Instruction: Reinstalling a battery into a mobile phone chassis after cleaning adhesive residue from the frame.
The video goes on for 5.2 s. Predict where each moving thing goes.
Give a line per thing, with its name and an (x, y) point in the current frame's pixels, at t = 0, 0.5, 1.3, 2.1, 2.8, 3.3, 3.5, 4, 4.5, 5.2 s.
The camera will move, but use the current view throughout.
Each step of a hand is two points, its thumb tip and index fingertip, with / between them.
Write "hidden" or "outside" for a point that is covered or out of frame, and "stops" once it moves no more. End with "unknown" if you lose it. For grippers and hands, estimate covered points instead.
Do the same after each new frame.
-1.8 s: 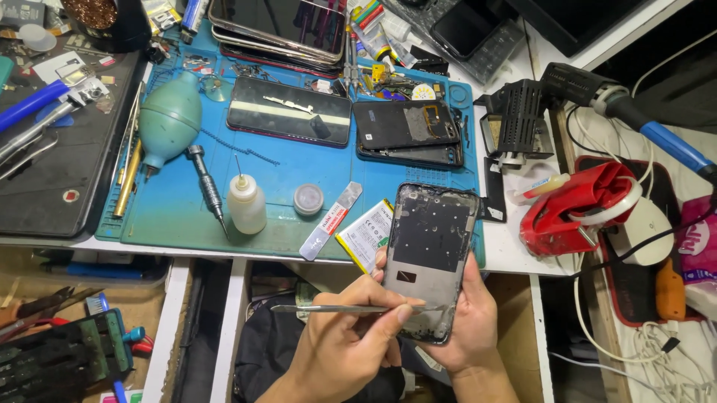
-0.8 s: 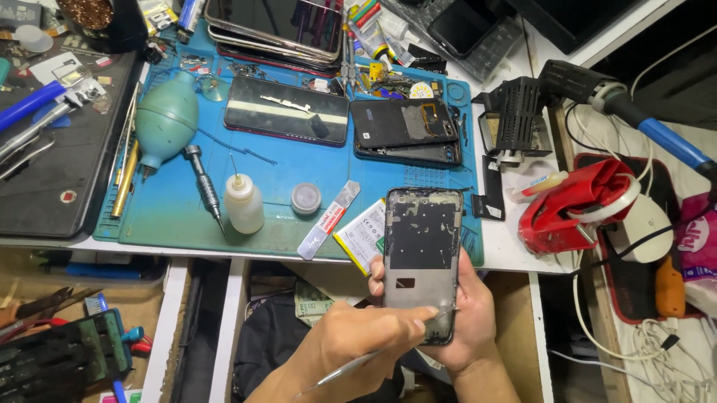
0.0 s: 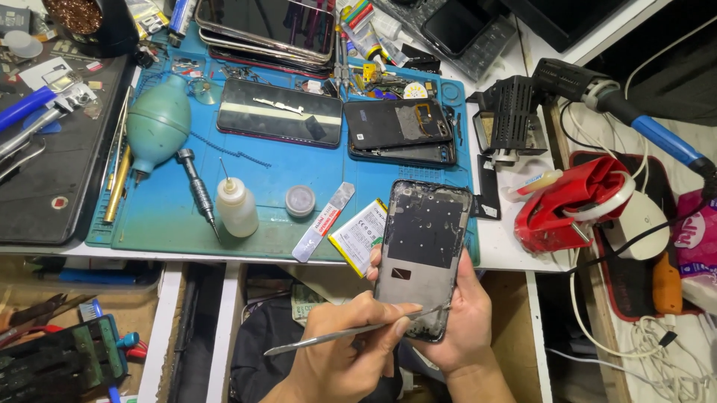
gray and black phone chassis: (422, 260) (409, 265) (418, 259) (413, 259) (412, 256) (432, 252) (439, 251) (436, 253) (457, 243) (465, 239)
thin metal pry tool: (356, 330) (350, 319) (337, 319) (349, 297) (365, 356) (387, 317) (418, 318) (411, 320) (315, 267) (287, 234)
left hand: (401, 322)/(401, 321) (400, 315)/(392, 320) (390, 314)/(399, 302) (392, 300)/(402, 307) (407, 335)/(404, 335) (383, 319)/(394, 315) (429, 339)/(420, 309) (416, 326)/(418, 322) (378, 284)/(377, 285) (329, 240)/(333, 232)
right hand: (462, 245)/(386, 237) (448, 245)/(375, 238) (458, 244)/(381, 236) (452, 238)/(380, 233) (449, 237)/(381, 232) (472, 248)/(400, 224) (483, 263)/(401, 228) (480, 266)/(401, 230) (494, 234)/(431, 216) (504, 232)/(447, 205)

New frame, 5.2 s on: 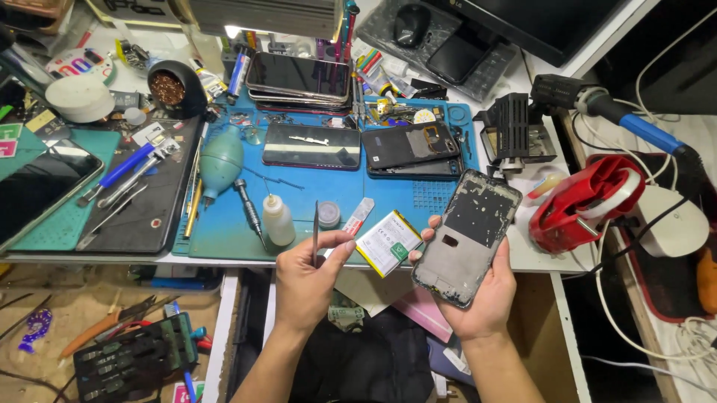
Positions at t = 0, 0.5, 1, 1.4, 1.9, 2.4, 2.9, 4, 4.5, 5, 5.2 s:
gray and black phone chassis: (466, 238) (468, 241) (456, 245) (459, 245) (450, 237) (448, 228) (457, 230) (497, 255) (461, 247) (453, 251) (442, 258)
thin metal pry tool: (315, 241) (327, 248) (468, 330) (473, 309) (506, 295) outside outside (373, 272) (371, 288) (374, 298) (373, 295)
left hand: (349, 244)/(352, 238) (361, 255)/(361, 244) (444, 313)/(461, 310) (436, 304)/(451, 305) (496, 315)/(495, 311) outside outside (402, 276)/(408, 271) (407, 289)/(417, 291) (412, 296)/(422, 294) (412, 294)/(419, 300)
right hand: (502, 230)/(447, 210) (507, 233)/(447, 212) (498, 244)/(427, 227) (501, 245)/(431, 228) (487, 234)/(427, 219) (482, 224)/(436, 207) (491, 228)/(448, 207) (539, 249)/(479, 224) (498, 240)/(432, 227) (490, 247)/(426, 229) (479, 253)/(413, 238)

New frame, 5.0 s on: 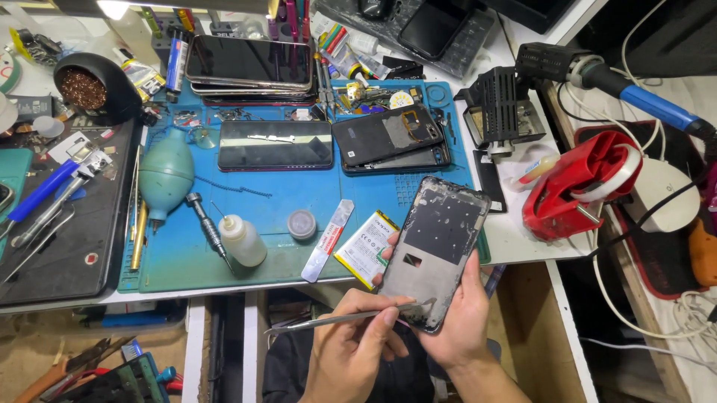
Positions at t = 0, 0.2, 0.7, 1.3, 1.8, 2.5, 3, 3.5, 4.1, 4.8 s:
gray and black phone chassis: (435, 254) (423, 262) (414, 270) (403, 281) (401, 283) (399, 284) (401, 283) stops
thin metal pry tool: (350, 317) (348, 315) (343, 318) (340, 325) (333, 322) (343, 348) (347, 352) (346, 340) (355, 358) (350, 343)
left hand: (392, 311)/(404, 305) (392, 310)/(401, 313) (386, 312)/(400, 304) (390, 324)/(395, 319) (381, 314)/(391, 306) (389, 332)/(394, 322) (390, 333)/(397, 330) (391, 330)/(399, 322) (397, 343)/(393, 346) (395, 338)/(384, 343)
right hand: (475, 246)/(403, 231) (463, 253)/(389, 242) (454, 257)/(380, 249) (441, 263)/(370, 260) (440, 267)/(375, 264) (436, 263)/(362, 264) (435, 259)/(363, 259) (435, 255)/(362, 259) stops

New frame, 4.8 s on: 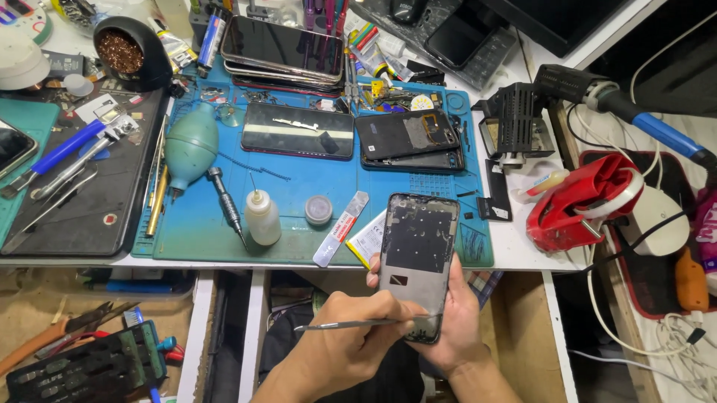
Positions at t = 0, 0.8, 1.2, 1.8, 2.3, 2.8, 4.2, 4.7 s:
gray and black phone chassis: (417, 269) (419, 264) (425, 265) (430, 258) (448, 252) (469, 253) (483, 246) (482, 249)
thin metal pry tool: (365, 324) (380, 329) (376, 320) (374, 323) (377, 325) (381, 338) (349, 313) (370, 327)
left hand: (409, 322)/(398, 326) (412, 333)/(417, 329) (414, 318)/(422, 309) (411, 320)/(415, 314) (416, 322)/(425, 313) (427, 335)/(435, 324) (396, 305)/(416, 290) (419, 320)/(436, 297)
right hand: (455, 249)/(384, 247) (452, 247)/(383, 250) (462, 250)/(391, 243) (467, 247)/(395, 238) (485, 244)/(411, 233) (508, 246)/(434, 239) (528, 247)/(467, 212) (528, 250)/(453, 220)

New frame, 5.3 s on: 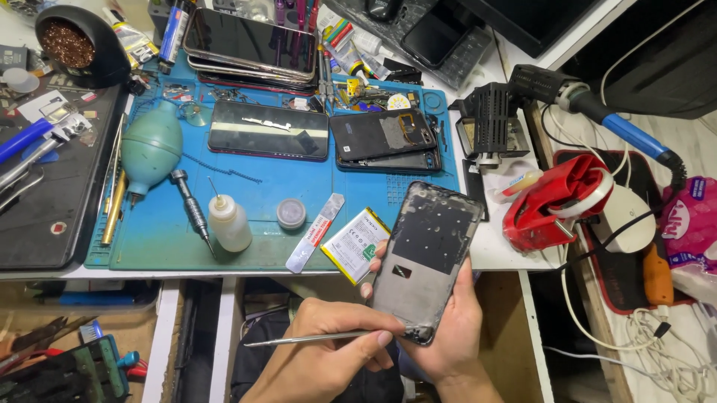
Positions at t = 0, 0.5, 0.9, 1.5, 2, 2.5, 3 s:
gray and black phone chassis: (426, 263) (377, 281) (381, 282) (377, 284) (374, 285) (382, 280) (372, 286)
thin metal pry tool: (330, 336) (326, 317) (315, 310) (327, 318) (326, 309) (326, 328) (336, 325)
left hand: (385, 336)/(404, 330) (376, 323)/(388, 328) (378, 321)/(382, 323) (381, 326)/(389, 328) (382, 322)/(386, 324) (384, 325)/(379, 334) (386, 331)/(364, 351)
right hand: (466, 253)/(389, 238) (411, 256)/(346, 269) (413, 254)/(351, 261) (407, 255)/(344, 272) (403, 256)/(350, 276) (418, 254)/(353, 256) (411, 261)/(345, 268)

